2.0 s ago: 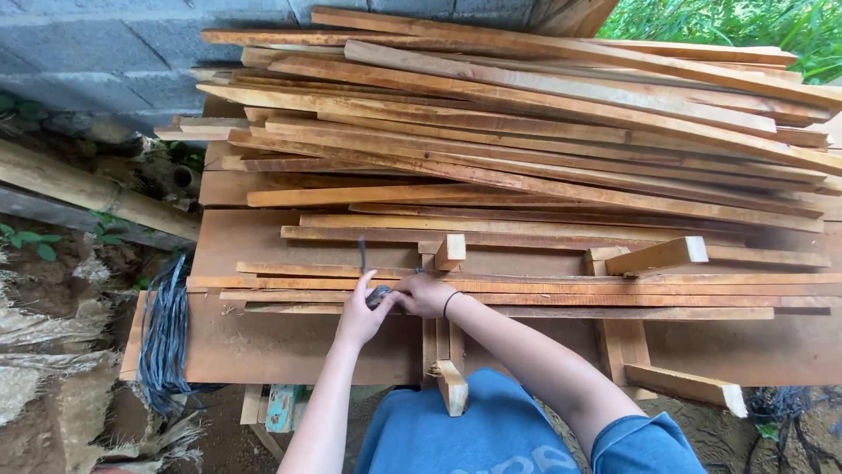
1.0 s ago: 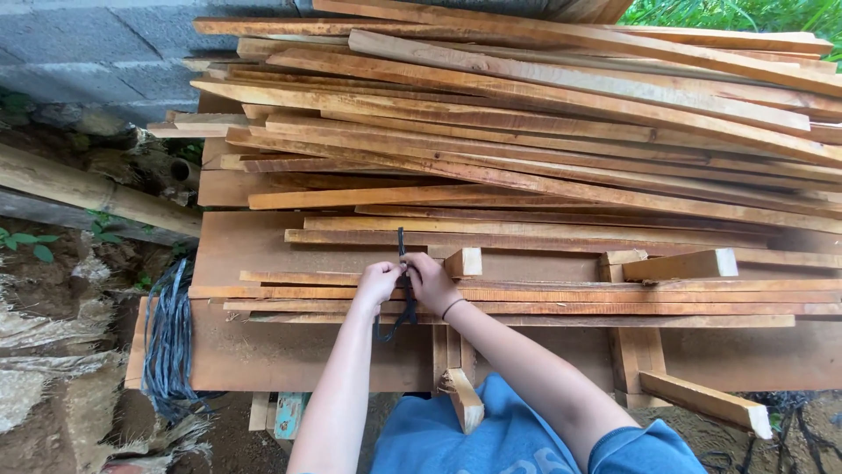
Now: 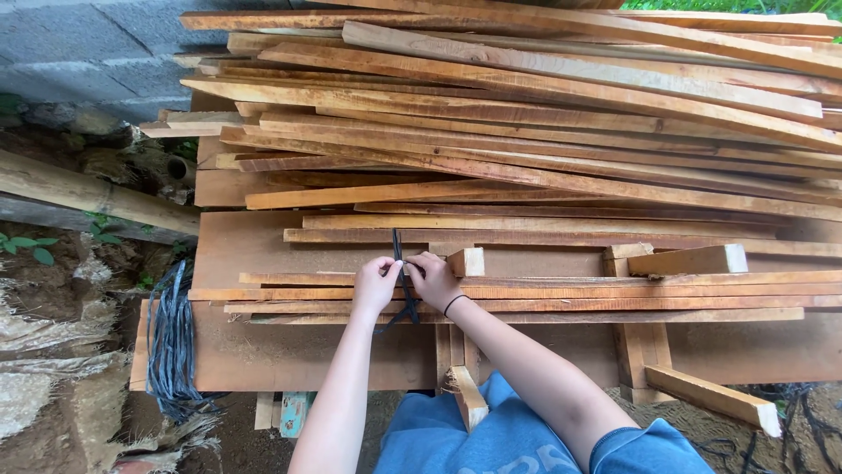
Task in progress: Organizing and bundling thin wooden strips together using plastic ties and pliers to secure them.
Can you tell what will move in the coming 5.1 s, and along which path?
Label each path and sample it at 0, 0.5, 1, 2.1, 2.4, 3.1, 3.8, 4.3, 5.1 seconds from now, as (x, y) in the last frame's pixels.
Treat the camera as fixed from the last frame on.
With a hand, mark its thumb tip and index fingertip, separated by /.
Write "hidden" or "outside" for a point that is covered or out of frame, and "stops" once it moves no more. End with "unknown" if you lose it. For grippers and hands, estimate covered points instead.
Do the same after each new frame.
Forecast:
left hand: (401, 264)/(399, 266) (398, 270)/(398, 271) (406, 278)/(405, 283) (404, 277)/(403, 280) (402, 278)/(402, 288) (393, 275)/(395, 274) (413, 295)/(414, 311) (413, 287)/(404, 299) (416, 288)/(415, 310)
right hand: (408, 265)/(404, 264) (405, 269)/(408, 268) (413, 264)/(413, 262) (412, 281)/(407, 263) (404, 253)/(400, 262) (407, 249)/(405, 261) (409, 251)/(408, 258) (406, 247)/(405, 253) (408, 260)/(408, 270)

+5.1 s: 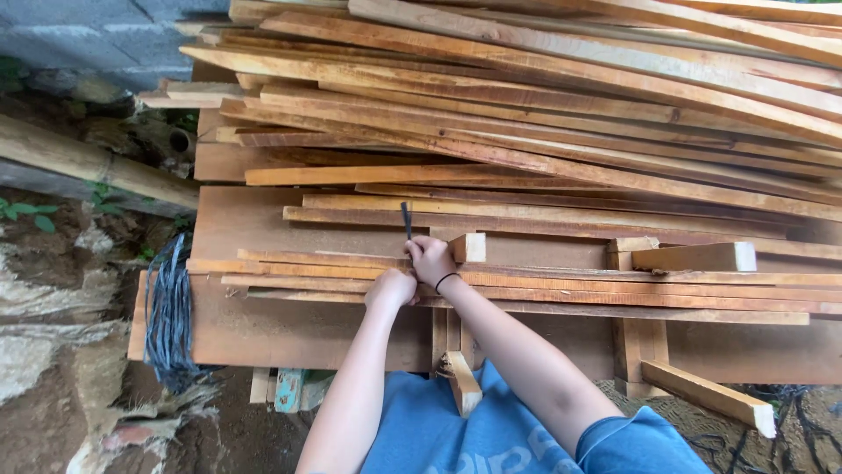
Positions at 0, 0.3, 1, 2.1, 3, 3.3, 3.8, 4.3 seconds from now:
left hand: (414, 272)/(412, 294) (416, 274)/(412, 294) (363, 240)/(371, 257) (407, 272)/(397, 281) (410, 279)/(410, 304) (427, 266)/(429, 286) (403, 270)/(403, 279) (415, 265)/(406, 284)
right hand: (408, 243)/(407, 253) (408, 249)/(402, 253) (401, 249)/(404, 256) (399, 232)/(399, 238) (407, 234)/(406, 238) stops

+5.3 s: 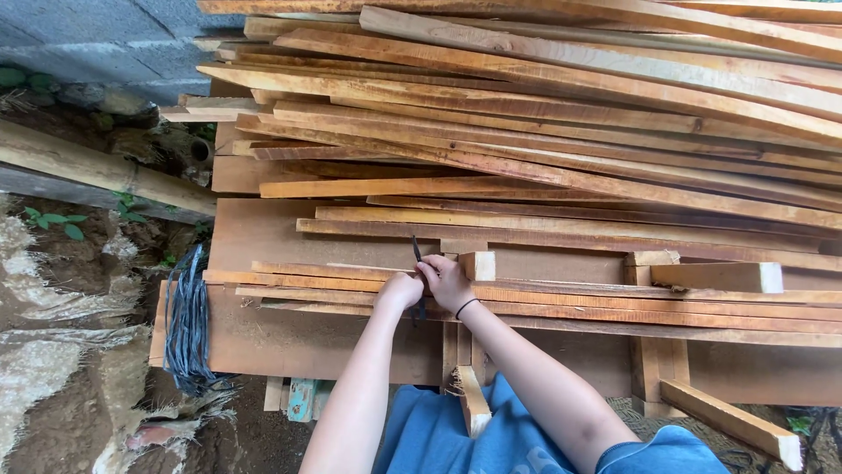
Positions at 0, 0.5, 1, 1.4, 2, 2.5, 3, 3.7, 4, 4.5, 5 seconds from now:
black plastic tie: (421, 276) (420, 277) (410, 260) (416, 253) (418, 262) (421, 268) (418, 271) (418, 276) stops
left hand: (419, 278)/(412, 291) (423, 279)/(411, 294) (378, 229)/(386, 248) (401, 218)/(391, 209) (405, 270)/(407, 269) (415, 262)/(417, 262) (413, 262)/(414, 263) (407, 263)/(415, 263) (416, 245)/(413, 264) (413, 239)/(410, 249) (411, 236)/(411, 249)
right hand: (419, 264)/(415, 266) (417, 259)/(414, 264) (415, 259)/(419, 259) (416, 259)/(417, 267) (418, 254)/(416, 266) (423, 264)/(415, 256) (424, 271)/(421, 270) (418, 266)/(413, 262) (424, 262)/(420, 261) (433, 289)/(430, 288) (432, 282)/(428, 278)

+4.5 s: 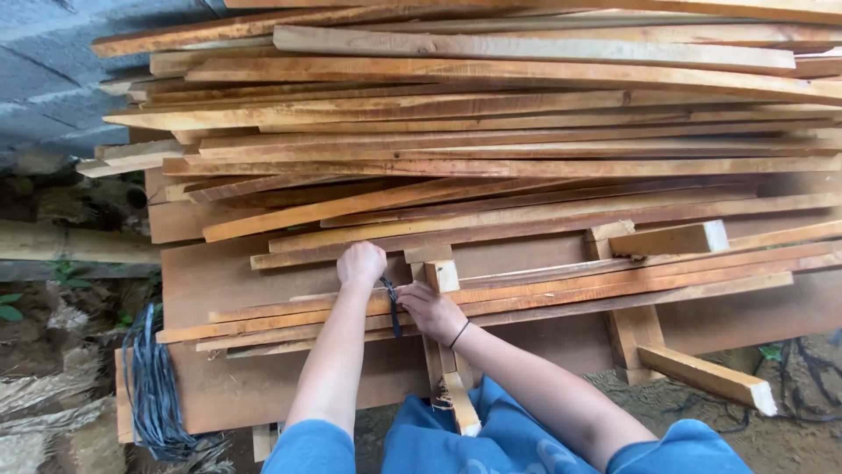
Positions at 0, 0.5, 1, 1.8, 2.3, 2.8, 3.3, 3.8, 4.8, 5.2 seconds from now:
black plastic tie: hidden hidden hidden hidden hidden hidden hidden hidden (169, 417) (225, 361)
left hand: (374, 251)/(374, 262) (372, 249)/(375, 261) (374, 248)/(379, 262) (373, 247)/(375, 256) (376, 245)/(376, 256) (356, 246)/(354, 262) (218, 384)/(212, 384) (197, 417)/(188, 415) (186, 425)/(184, 425) (291, 391)/(294, 386)
right hand: (401, 302)/(398, 301) (399, 294)/(395, 291) (400, 310)/(402, 281) (396, 302)/(403, 303) (385, 309)/(393, 302) (392, 311)/(395, 283) (237, 381)/(230, 368) (234, 422)/(233, 396) (211, 395)/(226, 381) (200, 357)/(204, 354)

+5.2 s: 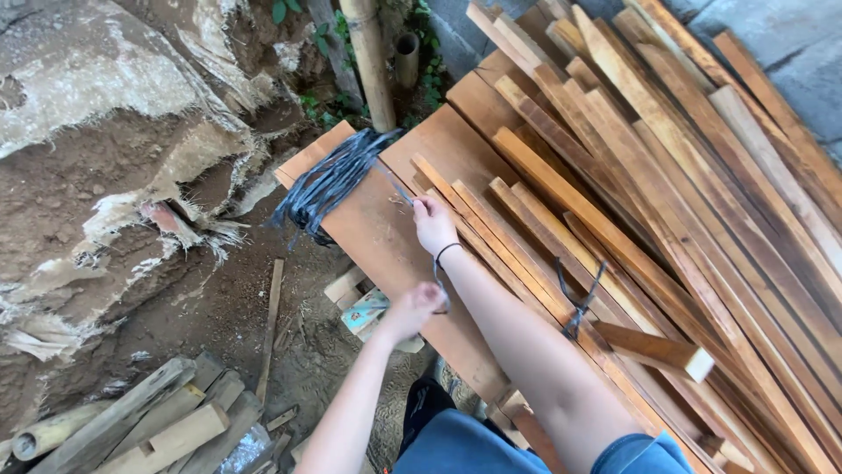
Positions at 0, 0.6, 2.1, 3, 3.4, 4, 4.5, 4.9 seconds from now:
black plastic tie: (424, 224) (634, 342) outside (706, 420) (724, 459) (734, 463) (736, 465) (729, 462)
left hand: (436, 294)/(436, 292) (641, 271)/(652, 272) (706, 457)/(659, 423) (718, 437)/(709, 434) (726, 465)/(710, 459) (726, 462)/(714, 460) (744, 473)/outside (710, 451)/(721, 454)
right hand: (418, 203)/(414, 202) (635, 324)/(621, 316) (627, 459)/(616, 449) outside outside outside/(732, 460) (719, 471)/(721, 459) (729, 466)/(712, 465)

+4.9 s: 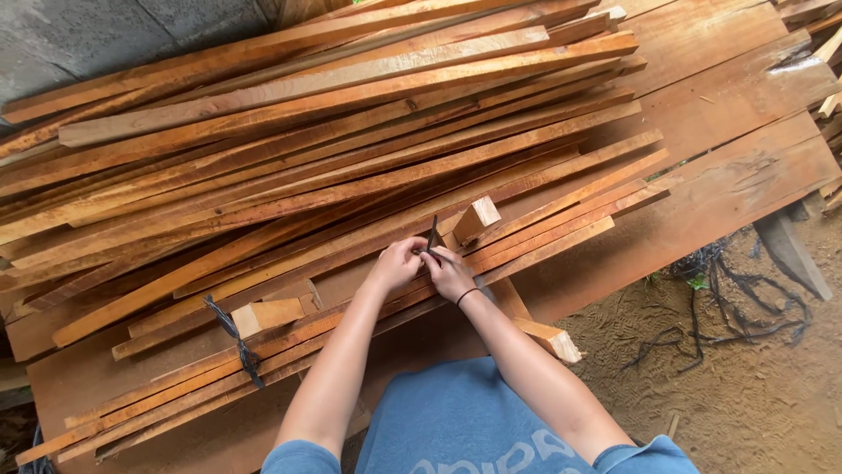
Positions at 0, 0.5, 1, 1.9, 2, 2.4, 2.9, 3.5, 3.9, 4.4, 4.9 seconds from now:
left hand: (418, 258)/(426, 246) (388, 246)/(387, 241) (423, 241)/(432, 251) (427, 252)/(425, 250) (429, 250)/(427, 249) (408, 229)/(420, 237) (418, 239)/(421, 238) (398, 225)/(412, 232) (434, 252)/(430, 232) (418, 249)/(406, 260) (428, 252)/(426, 259)
right hand: (425, 255)/(425, 265) (425, 252)/(421, 265) (428, 248)/(424, 250) (433, 265)/(429, 258) (430, 260)/(430, 254) (435, 241)/(425, 255) (440, 286)/(446, 294) (430, 252)/(434, 249) (431, 255)/(427, 254) (431, 253)/(429, 261) (438, 246)/(434, 256)

